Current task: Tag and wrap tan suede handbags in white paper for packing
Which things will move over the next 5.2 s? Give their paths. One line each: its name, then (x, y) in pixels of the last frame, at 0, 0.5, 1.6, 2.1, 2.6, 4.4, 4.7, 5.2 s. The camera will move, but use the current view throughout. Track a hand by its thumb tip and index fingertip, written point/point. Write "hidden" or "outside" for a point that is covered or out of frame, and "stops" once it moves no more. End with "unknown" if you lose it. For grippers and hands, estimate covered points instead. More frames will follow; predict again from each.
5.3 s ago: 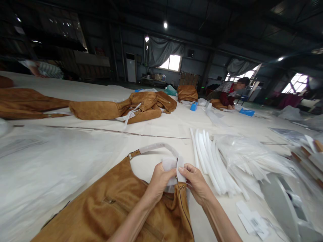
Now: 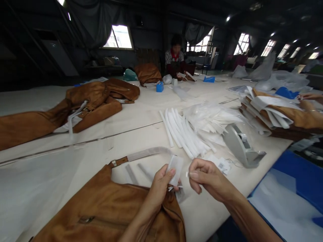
tan suede handbag: (108, 212) (108, 211) (75, 223) (77, 238) outside hidden hidden hidden
white wrapping paper sheet: (175, 169) (174, 172) hidden hidden (176, 167) (179, 164) stops
small piece of clear tape: (187, 174) (175, 172) hidden hidden hidden hidden hidden hidden
left hand: (177, 169)/(178, 173) (174, 170)/(177, 176) (166, 174)/(176, 168) unknown
right hand: (192, 173)/(194, 178) (177, 170)/(183, 176) unknown

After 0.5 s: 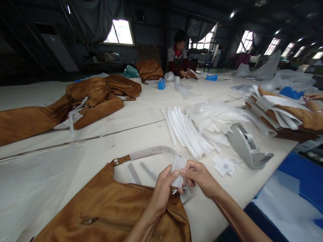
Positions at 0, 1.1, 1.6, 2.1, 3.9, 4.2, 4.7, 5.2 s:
tan suede handbag: (111, 212) (77, 223) (80, 239) outside hidden hidden hidden (105, 241)
white wrapping paper sheet: (178, 171) hidden hidden (180, 166) (182, 163) (182, 163) (182, 163) hidden
white wrapping paper sheet: hidden hidden hidden hidden hidden hidden (234, 120) (186, 157)
left hand: (179, 170)/(182, 175) (171, 174)/(180, 167) unknown

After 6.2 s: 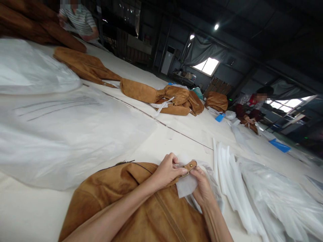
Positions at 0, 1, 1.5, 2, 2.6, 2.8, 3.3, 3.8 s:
tan suede handbag: (139, 205) (140, 205) (145, 209) (146, 204) (148, 203) (148, 202) (152, 199) (160, 200)
white wrapping paper sheet: (186, 182) (185, 176) (187, 178) (186, 173) (185, 174) (187, 178) stops
left hand: (186, 171)/(178, 164) (187, 170)/(184, 168) (187, 171)/(181, 171) (187, 165)/(181, 171) (188, 181)/(184, 176) (186, 184)/(183, 178) (182, 183)/(186, 183) (188, 180)/(184, 173)
right hand: (189, 170)/(191, 168) (189, 168)/(189, 168) (197, 181)/(192, 179) (191, 171)/(194, 177) (192, 179)/(187, 174) (194, 181)/(192, 177) (194, 180)/(191, 180) (196, 179)/(193, 182)

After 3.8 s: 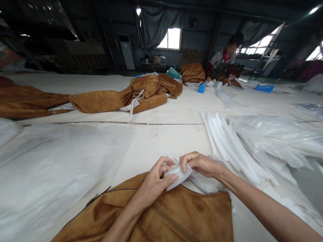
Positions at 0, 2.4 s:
tan suede handbag: (154, 215) (178, 202)
white wrapping paper sheet: (178, 174) (183, 163)
left hand: (178, 176)/(176, 167) (185, 164)/(178, 167)
right hand: (188, 169)/(186, 173) outside

